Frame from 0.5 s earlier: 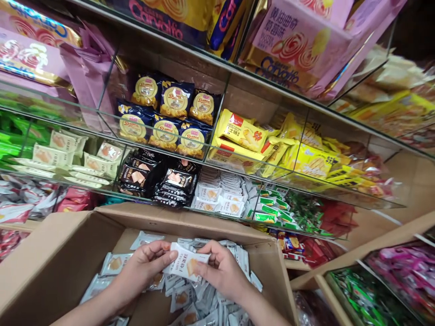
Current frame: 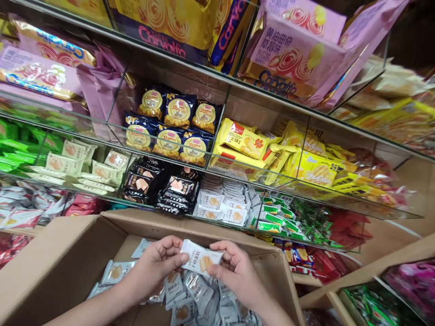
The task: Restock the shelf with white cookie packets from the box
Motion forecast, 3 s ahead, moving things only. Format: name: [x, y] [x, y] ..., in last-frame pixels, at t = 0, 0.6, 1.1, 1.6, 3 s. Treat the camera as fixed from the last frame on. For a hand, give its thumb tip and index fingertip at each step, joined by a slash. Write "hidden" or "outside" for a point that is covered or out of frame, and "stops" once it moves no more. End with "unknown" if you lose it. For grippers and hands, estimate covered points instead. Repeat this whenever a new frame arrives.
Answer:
white cookie packet: [201, 259] [261, 231] [246, 195] hidden hidden
left hand: [191, 255]/[185, 251] [214, 238]/[226, 227] [240, 211]/[238, 195] [239, 211]/[236, 196] [195, 310]/[217, 285]
right hand: [209, 267]/[211, 250] [263, 241]/[264, 232] [247, 198]/[249, 199] [247, 206]/[245, 205] [229, 284]/[223, 287]

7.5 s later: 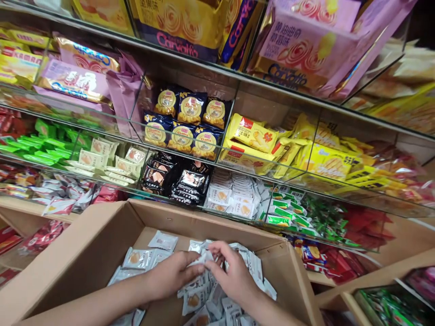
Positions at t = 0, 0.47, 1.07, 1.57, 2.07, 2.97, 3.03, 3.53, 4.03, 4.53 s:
white cookie packet: [203, 258] [227, 213] hidden hidden hidden hidden hidden hidden hidden hidden
white cookie packet: hidden hidden hidden hidden hidden hidden hidden hidden [193, 268] [201, 248]
left hand: [205, 266]/[207, 271] [205, 231]/[207, 228] [183, 215]/[186, 212] [180, 217]/[185, 214] [179, 217]/[183, 216] [184, 219]/[186, 215] [181, 222]/[186, 217] [190, 269]/[198, 267] [195, 260]/[198, 258] [197, 259]/[201, 261]
right hand: [207, 267]/[206, 255] [232, 216]/[233, 218] [226, 164]/[227, 159] [225, 167]/[224, 161] [222, 169]/[223, 163] [206, 291]/[201, 272] [204, 294]/[201, 274] [201, 291]/[202, 284] [199, 257]/[198, 258] [210, 242]/[212, 250]

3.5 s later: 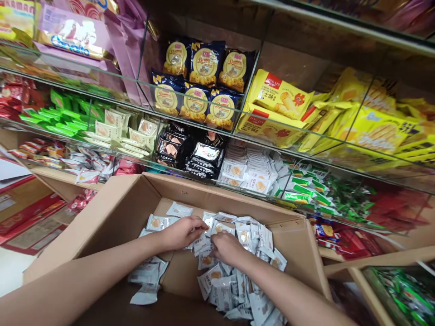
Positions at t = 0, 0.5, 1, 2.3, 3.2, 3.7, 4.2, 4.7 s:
white cookie packet: hidden [206, 233] [213, 216] hidden hidden hidden hidden hidden
white cookie packet: hidden [205, 248] [205, 248] [205, 248] [205, 248] [203, 250] [208, 223] [213, 221]
left hand: [203, 234]/[210, 233] [208, 226]/[210, 225] [210, 225]/[213, 227] [193, 186]/[197, 185] [194, 185]/[197, 185] [192, 192]/[199, 189] [209, 228]/[207, 224] [209, 224]/[208, 223]
right hand: [212, 252]/[213, 246] [211, 224]/[210, 225] [222, 211]/[224, 218] [239, 143]/[241, 136] unknown

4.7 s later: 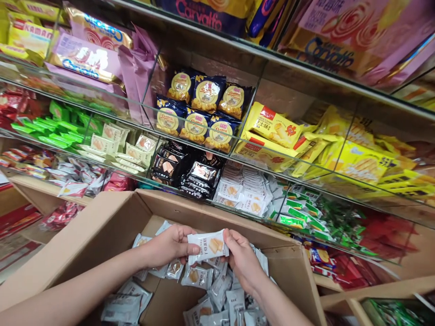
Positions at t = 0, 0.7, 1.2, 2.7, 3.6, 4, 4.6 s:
white cookie packet: [208, 246] [243, 190] hidden hidden hidden hidden hidden
white cookie packet: hidden hidden hidden hidden [203, 252] [246, 187] hidden
left hand: [204, 251]/[203, 249] [184, 204]/[187, 199] [182, 201]/[184, 205] [187, 234]/[196, 234] [206, 254]/[205, 238] [184, 204]/[186, 202] [185, 197]/[182, 202]
right hand: [225, 230]/[221, 243] [249, 194]/[251, 189] [236, 163]/[237, 157] [203, 314]/[205, 301] [210, 263]/[212, 244] [248, 192]/[253, 187] [236, 167]/[237, 159]

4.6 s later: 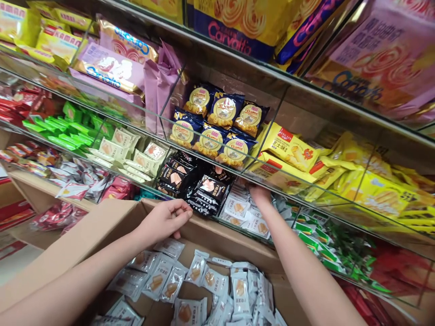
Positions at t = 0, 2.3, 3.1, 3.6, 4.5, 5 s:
white cookie packet: hidden [228, 278] [234, 254] [262, 217] hidden hidden
left hand: [194, 213]/[190, 218] [180, 316]/[192, 283] [235, 263]/[229, 234] [228, 252]/[222, 246] outside/[210, 311] unknown
right hand: [245, 181]/[247, 173] [235, 292]/[237, 279] [254, 267]/[249, 237] [267, 222]/[268, 215] [255, 191]/[255, 186] unknown

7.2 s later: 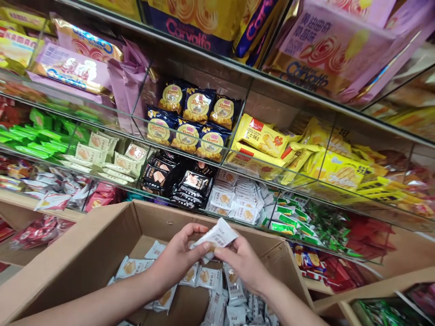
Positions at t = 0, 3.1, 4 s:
white cookie packet: [210, 278] [195, 271] [203, 245]
left hand: [214, 241]/[207, 230] [189, 289]/[192, 272] [199, 248]/[198, 241]
right hand: [217, 248]/[217, 234] [206, 295]/[191, 254] [211, 250]/[214, 228]

